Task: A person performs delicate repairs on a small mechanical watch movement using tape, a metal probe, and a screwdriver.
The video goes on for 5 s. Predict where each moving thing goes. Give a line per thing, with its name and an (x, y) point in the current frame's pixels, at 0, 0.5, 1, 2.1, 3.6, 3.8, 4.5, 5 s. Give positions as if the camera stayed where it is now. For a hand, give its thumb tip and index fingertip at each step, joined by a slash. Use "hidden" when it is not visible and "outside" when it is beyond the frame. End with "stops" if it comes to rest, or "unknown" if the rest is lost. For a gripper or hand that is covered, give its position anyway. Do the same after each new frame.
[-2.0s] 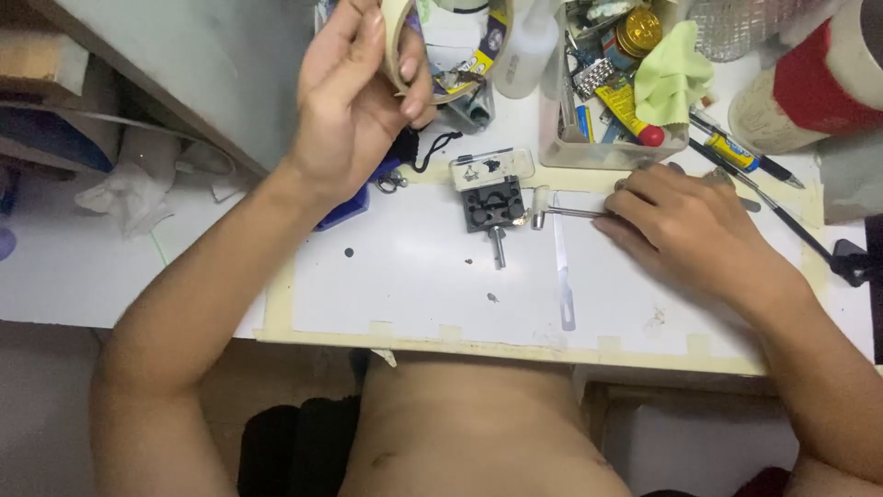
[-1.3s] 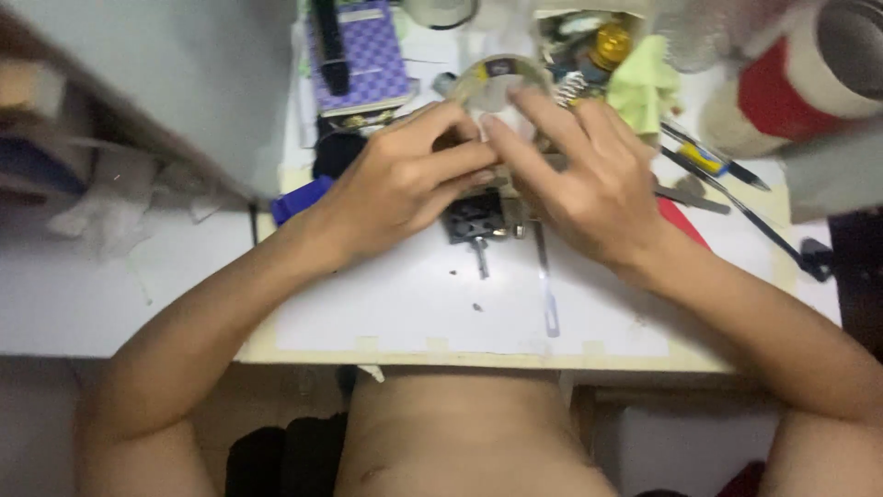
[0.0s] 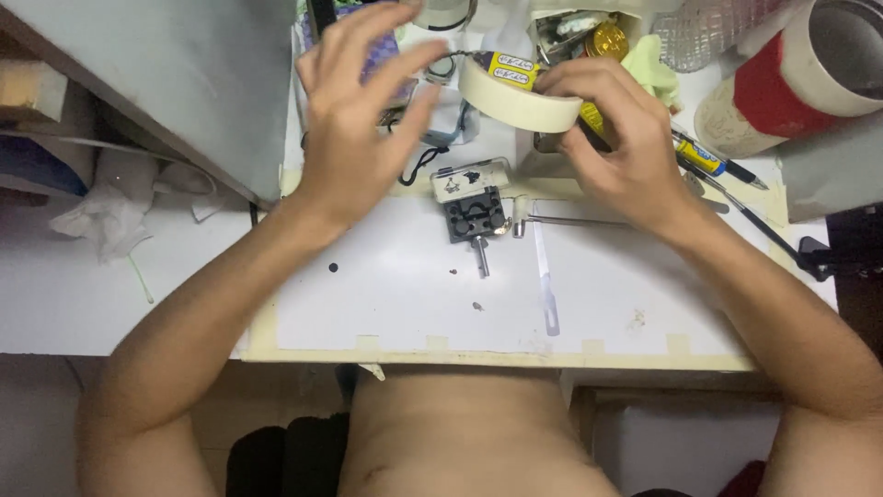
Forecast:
masking tape roll: (520, 91) (491, 104) (479, 118) (490, 132) (498, 132) (533, 147) (532, 166) (557, 143)
left hand: (437, 84)/(442, 48) (491, 164)/(487, 122) (507, 178)/(501, 158) (507, 189)/(505, 172) (468, 172)/(470, 157) (486, 167)/(508, 128) (555, 173)/(561, 166) (528, 202)/(543, 189)
right hand: (561, 115)/(552, 98) (526, 151)/(555, 69) (528, 158)/(525, 127) (559, 157)/(552, 175) (570, 182)/(582, 195) (591, 187)/(589, 199) (574, 208)/(568, 180) (546, 211)/(533, 177)

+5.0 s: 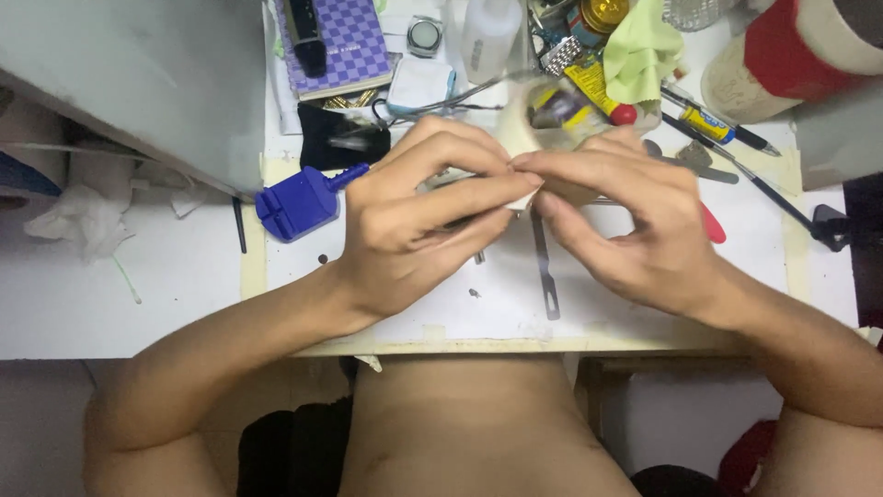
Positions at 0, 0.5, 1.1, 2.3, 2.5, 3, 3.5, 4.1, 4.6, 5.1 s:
masking tape roll: (549, 121) (554, 150) (496, 217) (478, 237) (510, 241) (535, 217) (537, 210) stops
small watchmaker's hammer: (513, 204) (513, 204) (530, 204) (545, 244) (548, 228) (561, 230) stops
flat metal blade: (545, 266) (545, 266) (560, 261) (579, 291) stops
left hand: (519, 190)/(533, 177) (532, 168)/(538, 165) (498, 179)/(498, 169) (513, 266)/(535, 274) (504, 246)/(530, 264) (539, 284)/(527, 221) (529, 256)/(523, 233) (518, 229)/(504, 230) (508, 220)/(496, 227) (510, 213)/(505, 216)
right hand: (540, 196)/(525, 161) (567, 184)/(558, 158) (535, 204)/(552, 197) (546, 252)/(514, 253) (538, 252)/(553, 253) (558, 246)/(582, 259) (552, 237)/(571, 252) (549, 232)/(568, 243) (557, 234)/(595, 248) (561, 232)/(591, 242)

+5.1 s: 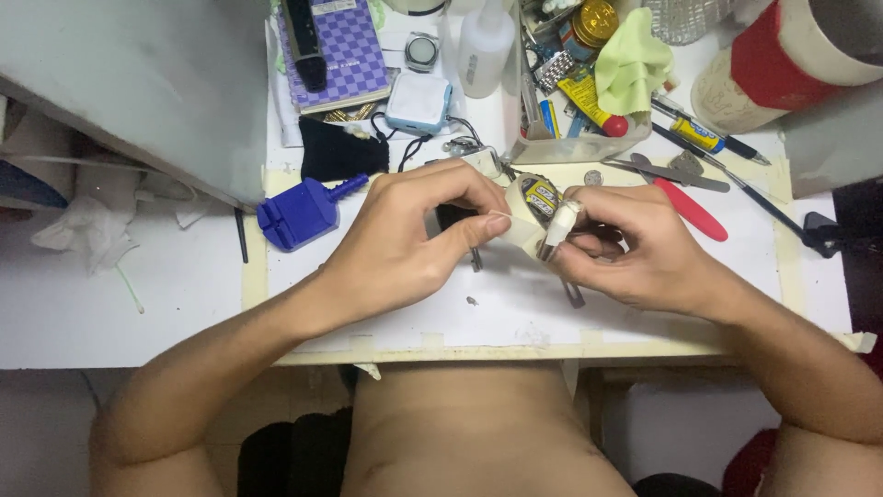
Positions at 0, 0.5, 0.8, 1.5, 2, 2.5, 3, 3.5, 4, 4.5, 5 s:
masking tape roll: (531, 211) (520, 237) (517, 244) (520, 244) (523, 246) (525, 245) (517, 252) stops
small watchmaker's hammer: (557, 231) (557, 240) (530, 251) (528, 253) (529, 252) (533, 250) (534, 252) (539, 247) (542, 246) (542, 255) (542, 254)
left hand: (505, 220)/(500, 223) (516, 212)/(516, 215) (519, 213)/(526, 213) (523, 220)/(535, 220) (523, 224)/(541, 226) (499, 228)/(546, 211) (516, 225)/(540, 215) (524, 225)/(548, 206) (527, 217)/(546, 209) (526, 219)/(542, 208) (527, 220)/(543, 201)
right hand: (557, 238)/(585, 248) (536, 270)/(560, 232) (524, 290)/(537, 245) (520, 294)/(546, 250) (521, 291)/(545, 244) (526, 291)/(549, 245) (524, 291)/(550, 244) (532, 284)/(554, 240) (538, 282)/(548, 234) (539, 294)/(547, 248) (543, 291)/(550, 246)

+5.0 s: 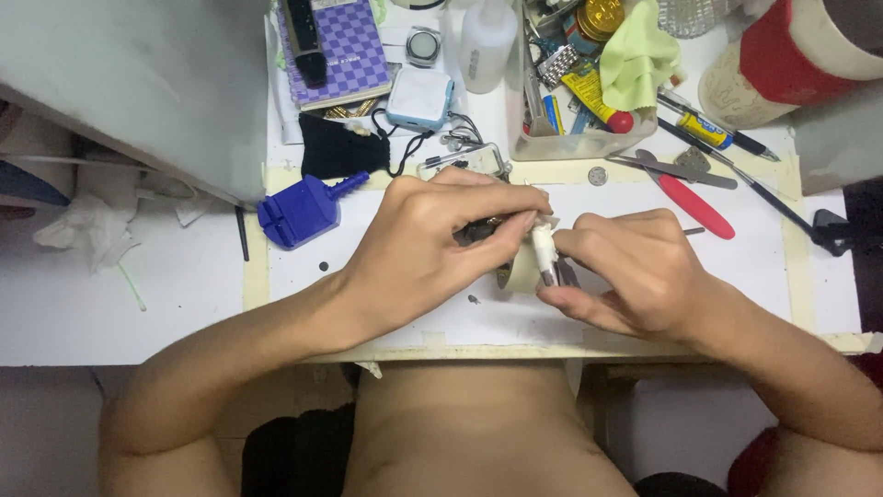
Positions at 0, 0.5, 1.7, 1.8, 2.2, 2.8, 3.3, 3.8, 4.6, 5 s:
masking tape roll: (519, 251) (521, 248) (531, 226) (533, 225) (535, 231) (536, 252) (524, 256) (524, 258) (567, 232) (564, 177)
small watchmaker's hammer: (545, 254) (544, 251) (552, 244) (552, 246) (574, 261) (593, 238) (596, 228) (603, 227) (644, 214) (690, 209)
left hand: (529, 220)/(545, 200) (533, 238)/(551, 213) (536, 223)/(547, 205) (538, 223)/(545, 206) (550, 233)/(555, 235) (545, 221)/(549, 209) (544, 225)/(552, 217) (550, 235)/(563, 223) (580, 256)/(592, 182) (594, 225)/(613, 188)
right hand: (545, 291)/(553, 245) (536, 287)/(561, 246) (540, 268)/(561, 213) (543, 271)/(561, 214) (593, 228)/(563, 217) (579, 250)/(574, 200) (594, 240)/(580, 219) (597, 238)/(580, 223) (631, 227)/(618, 204) (674, 221)/(665, 191)

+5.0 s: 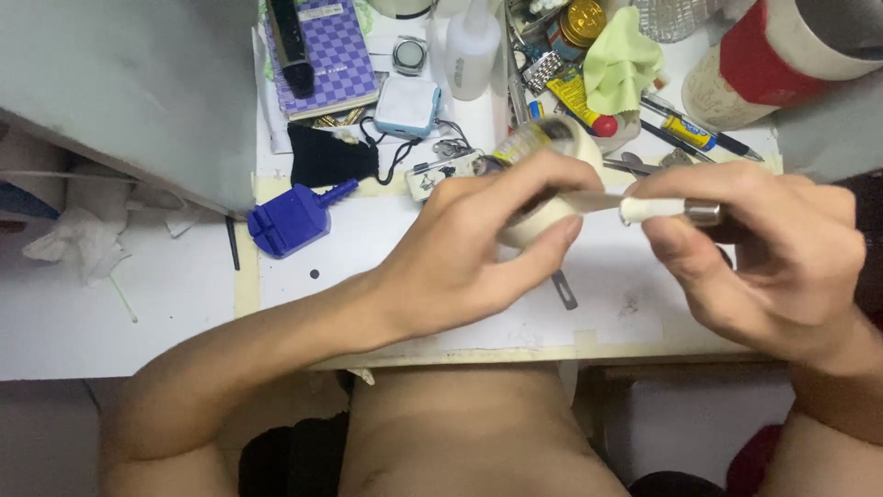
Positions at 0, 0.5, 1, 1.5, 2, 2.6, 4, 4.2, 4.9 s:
masking tape roll: (544, 182) (503, 198) (513, 205) (530, 218) (529, 216) (502, 218) (499, 227) (501, 224) (495, 230)
small watchmaker's hammer: (669, 211) (638, 207) (628, 209) (610, 225) (632, 220) (629, 211) (584, 237) (571, 246) (586, 249)
left hand: (574, 229)/(592, 193) (542, 232)/(577, 207) (566, 242)/(586, 186) (563, 244)/(590, 192) (572, 243)/(588, 189) (552, 218)/(563, 218) (544, 230)/(571, 203) (549, 231)/(577, 206) (540, 234)/(573, 211)
right hand: (653, 223)/(645, 194) (624, 213)/(619, 204) (614, 212)/(624, 183) (595, 226)/(622, 189) (611, 213)/(630, 183) (619, 212)/(598, 212) (613, 273)/(580, 169) (560, 294)/(570, 176) (576, 292)/(583, 171)

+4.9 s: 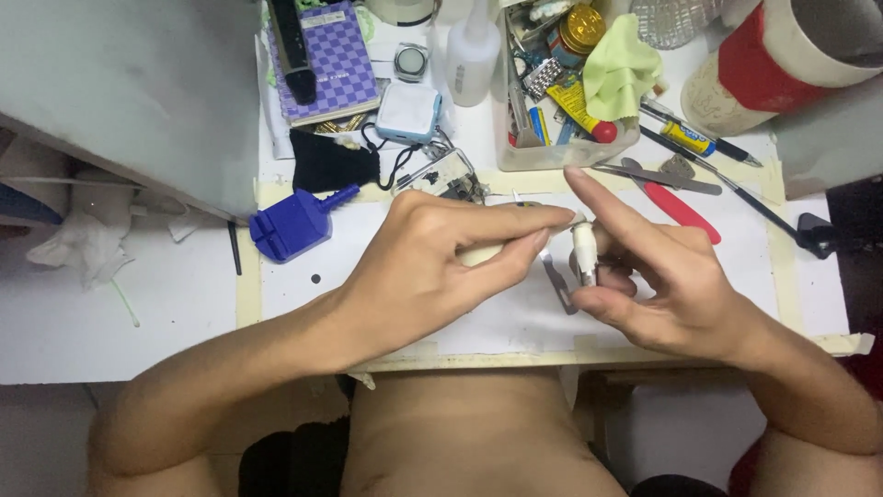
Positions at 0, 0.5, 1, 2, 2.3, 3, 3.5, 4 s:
masking tape roll: (494, 235) (482, 242) (483, 246) (473, 221) (476, 225) (484, 228) (498, 221) (522, 213)
small watchmaker's hammer: (585, 254) (604, 257) (610, 240) (615, 231) (617, 232) (619, 243) (646, 251) (654, 248)
black watch movement holder: hidden (458, 195) (458, 195) (458, 195) (445, 210) (442, 209) (449, 207) (444, 199)
small clear plastic parts case: (435, 178) (435, 178) (435, 178) (435, 178) (415, 183) (411, 185) (408, 188) (415, 186)
left hand: (538, 239)/(571, 217) (535, 247)/(568, 230) (535, 255)/(568, 245) (538, 267)/(566, 232) (528, 271)/(588, 248) (556, 274)/(591, 259) (569, 268)/(599, 238) (589, 250)/(611, 214)
right hand: (575, 296)/(582, 176) (652, 267)/(568, 200) (616, 252)/(576, 219) (604, 239)/(601, 213) (605, 240)/(600, 224) (596, 245)/(608, 227) (628, 252)/(649, 239) (635, 259)/(655, 232)

